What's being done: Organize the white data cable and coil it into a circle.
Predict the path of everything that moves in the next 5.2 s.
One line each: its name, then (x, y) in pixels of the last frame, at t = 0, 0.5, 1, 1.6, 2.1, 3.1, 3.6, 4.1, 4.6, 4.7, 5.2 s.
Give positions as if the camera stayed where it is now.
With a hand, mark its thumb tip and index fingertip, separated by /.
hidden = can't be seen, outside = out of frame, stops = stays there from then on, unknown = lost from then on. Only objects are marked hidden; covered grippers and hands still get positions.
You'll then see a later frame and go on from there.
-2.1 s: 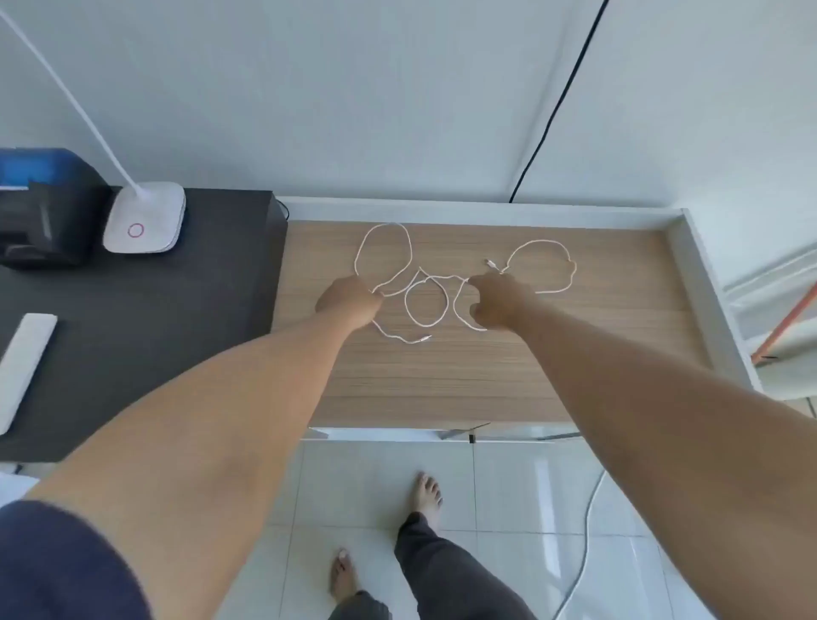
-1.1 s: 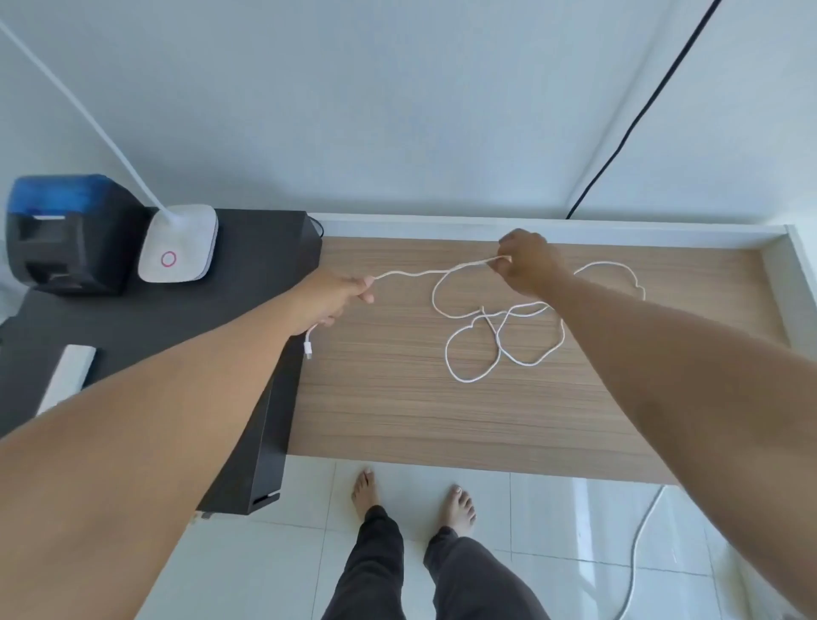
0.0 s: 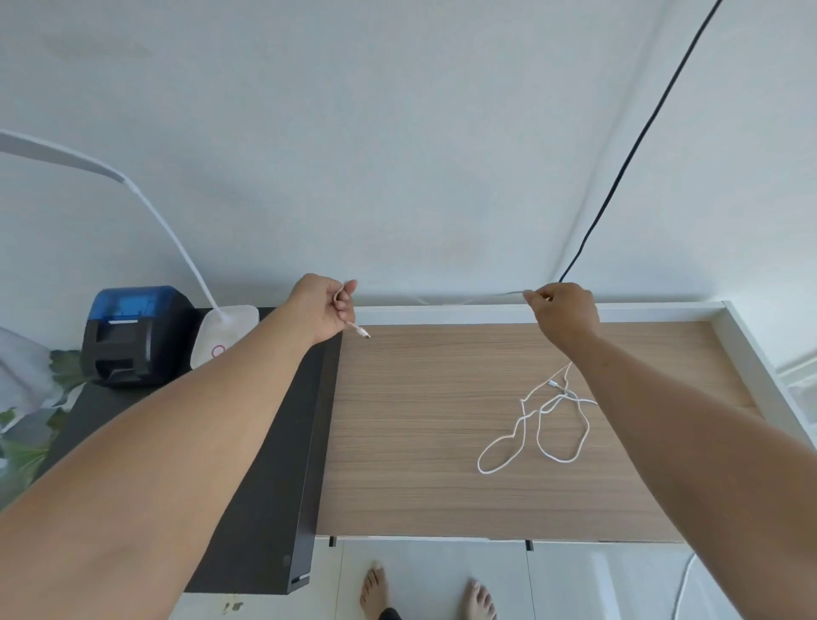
white data cable: (543, 403) (559, 398) (509, 400) (510, 391) (535, 339) (512, 372) (516, 373) (511, 377) (491, 387) (491, 378) (485, 317)
left hand: (342, 295)/(352, 289) (288, 269)/(298, 265) (380, 275)/(389, 297) (410, 315)/(419, 335) (356, 313)/(357, 320) (396, 386)/(397, 389) (404, 401)/(400, 401) (395, 346)/(390, 364) (401, 318)/(405, 345) (395, 315)/(401, 345) (346, 308)/(356, 329)
right hand: (528, 291)/(531, 312) (546, 299)/(546, 308) (454, 306)/(457, 315) (462, 293)/(464, 304) (534, 349)/(546, 362) (541, 388)/(532, 390) (543, 385)/(534, 386) (529, 355)/(528, 361) (503, 370)/(504, 372) (501, 358)/(501, 360) (537, 310)/(535, 317)

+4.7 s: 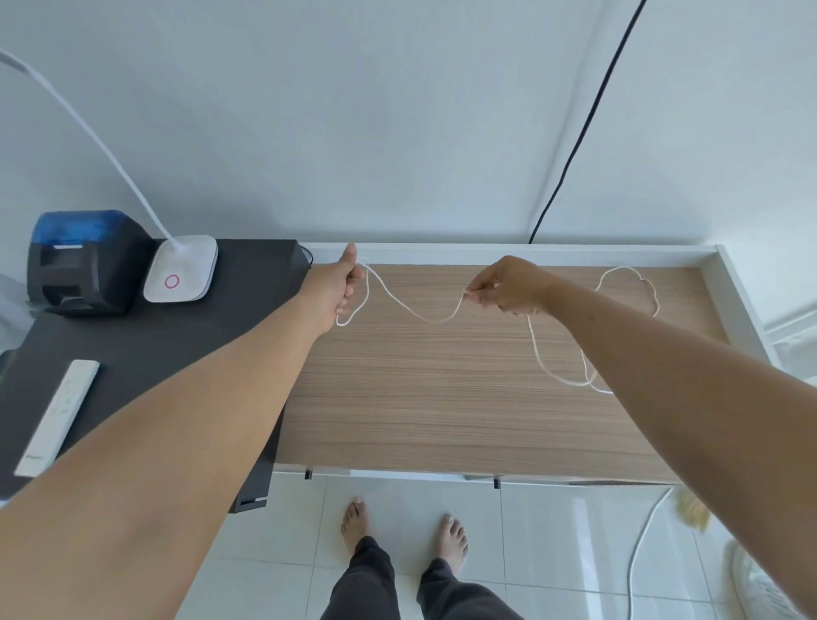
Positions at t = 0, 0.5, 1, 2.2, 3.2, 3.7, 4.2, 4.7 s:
white data cable: (453, 314) (448, 248) (427, 249) (413, 316) (405, 282) (412, 303) (378, 267) (337, 246)
left hand: (354, 245)/(359, 278) (298, 234)/(306, 256) (252, 227)/(247, 225) (402, 291)/(409, 297) (323, 226)/(337, 237) (390, 269)/(406, 288) (357, 226)/(330, 245) (298, 198)/(296, 216)
right hand: (465, 294)/(466, 297) (505, 242)/(503, 251) (523, 250)/(515, 268) (453, 240)/(447, 248) (495, 301)/(495, 305) (435, 272)/(430, 276) (496, 259)/(497, 266) (523, 260)/(520, 268)

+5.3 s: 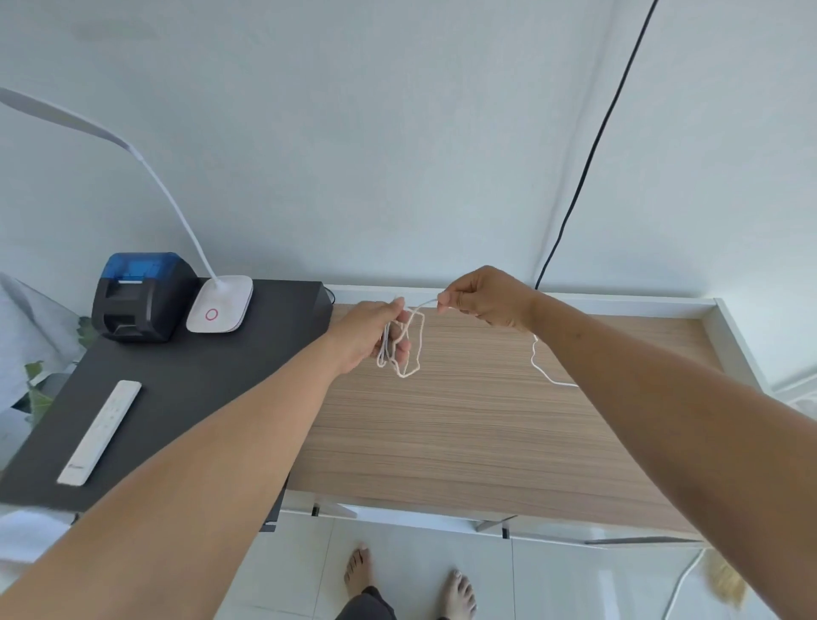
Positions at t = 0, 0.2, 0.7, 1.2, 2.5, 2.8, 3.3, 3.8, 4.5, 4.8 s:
white data cable: (405, 339) (402, 340) (338, 292) (391, 317) (340, 272) (339, 288) (378, 335) (390, 335) (402, 315) (402, 313)
left hand: (402, 300)/(409, 328) (404, 302)/(393, 325) (317, 250)/(311, 273) (381, 273)/(390, 292) (295, 234)/(296, 253) (316, 243)/(316, 261) (381, 284)/(385, 307) (390, 291)/(375, 315) (381, 267)/(370, 295) (374, 268)/(372, 298)
right hand: (437, 297)/(441, 311) (451, 292)/(461, 308) (509, 297)/(508, 304) (435, 341)/(439, 350) (507, 303)/(504, 311) (484, 325)/(484, 331) (422, 306)/(420, 314) (461, 295)/(462, 301) (448, 305)/(443, 310) (441, 309)/(435, 311)

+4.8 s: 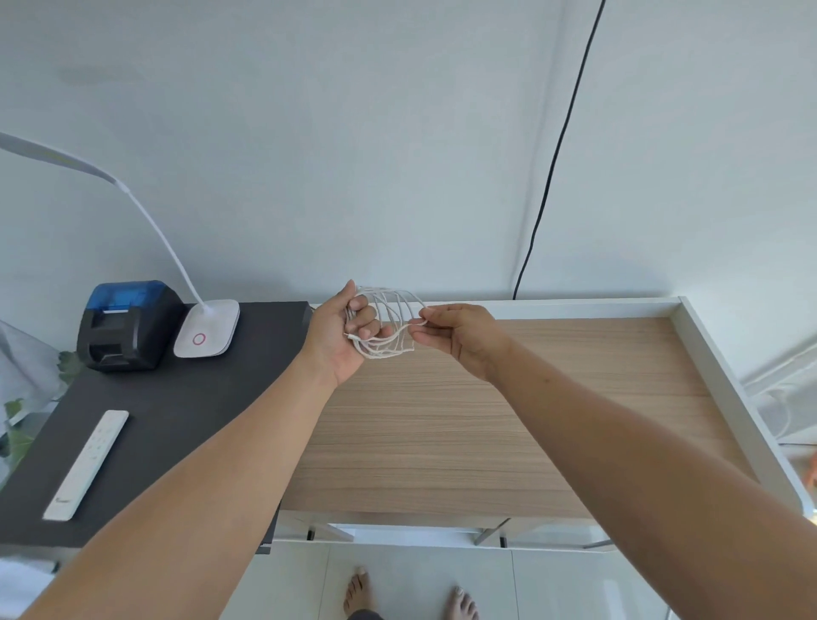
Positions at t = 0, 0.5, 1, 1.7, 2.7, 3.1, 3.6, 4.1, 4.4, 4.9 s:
white data cable: (386, 325) (381, 321) (389, 328) (401, 343) (400, 383) (400, 388) (416, 412) (423, 424) stops
left hand: (357, 284)/(356, 311) (346, 278)/(353, 310) (343, 276)/(358, 317) (368, 298)/(388, 328) (380, 366)/(399, 368) (381, 357)/(391, 379) (402, 397)/(391, 416) (409, 409)/(393, 420) (416, 411)/(389, 425) (392, 417)/(377, 433)
right hand: (422, 319)/(417, 321) (414, 335)/(408, 332) (411, 339)/(403, 330) (418, 345)/(418, 355) (418, 382)/(418, 396) (413, 387)/(413, 401) (436, 407)/(433, 416) (438, 413)/(436, 395) (434, 402)/(441, 398) (444, 416)/(456, 411)

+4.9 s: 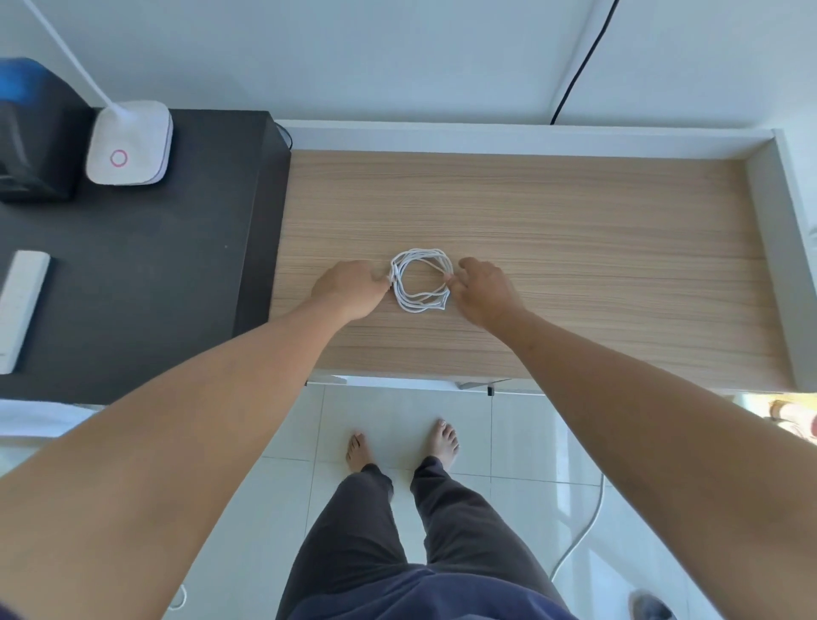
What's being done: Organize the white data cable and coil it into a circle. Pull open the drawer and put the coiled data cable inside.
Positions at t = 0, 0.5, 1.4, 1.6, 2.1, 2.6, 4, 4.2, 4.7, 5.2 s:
white data cable: (421, 280) (420, 281) (420, 281) (420, 281) (420, 281) (420, 281) (419, 282) (422, 290) (437, 436) (430, 501)
white drawer with wooden front: hidden (366, 387) (393, 365) (394, 369) (381, 414) (379, 438) (377, 458) stops
left hand: (387, 273)/(369, 290) (341, 342)/(352, 362) (351, 390)/(357, 375) (351, 397)/(353, 384) (361, 471)/(362, 481) (344, 483)/(345, 480) (406, 274)/(392, 284) (396, 284)/(400, 283) (408, 418)/(401, 426) (403, 479)/(395, 493)
right hand: (450, 274)/(463, 269) (470, 365)/(464, 380) (447, 394)/(449, 377) (443, 404)/(448, 386) (430, 483)/(435, 495) (477, 513)/(464, 476) (441, 282)/(460, 280) (449, 290)/(452, 292) (467, 410)/(466, 421) (459, 454)/(464, 467)

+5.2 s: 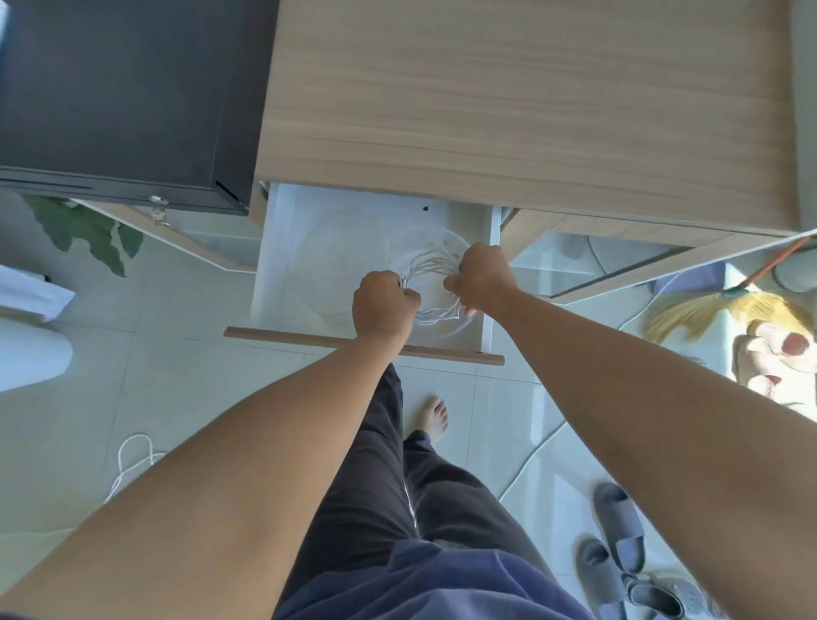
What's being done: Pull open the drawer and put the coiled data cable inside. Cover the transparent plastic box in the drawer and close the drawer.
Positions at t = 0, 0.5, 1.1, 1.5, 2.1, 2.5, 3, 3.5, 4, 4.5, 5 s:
white drawer with wooden front: (374, 275) (374, 275) (374, 275) (373, 286) (375, 263) (388, 223) (400, 208) (396, 213) (396, 213) (388, 217) (379, 246)
left hand: (400, 302)/(392, 305) (391, 305)/(399, 303) (389, 300)/(394, 314) (381, 337)/(359, 314) (339, 306)/(323, 213) (348, 241)/(329, 141) (351, 192)/(352, 126) (376, 98)/(353, 103) (332, 221)/(335, 236) (357, 241)/(364, 225) (349, 302)/(360, 285)
right hand: (457, 283)/(463, 287) (454, 282)/(449, 284) (466, 281)/(464, 286) (432, 349)/(453, 303) (450, 309)/(464, 235) (454, 243)/(475, 173) (464, 207)/(475, 147) (470, 120)/(498, 78) (496, 245)/(489, 249) (449, 255)/(450, 236) (446, 313)/(446, 295)

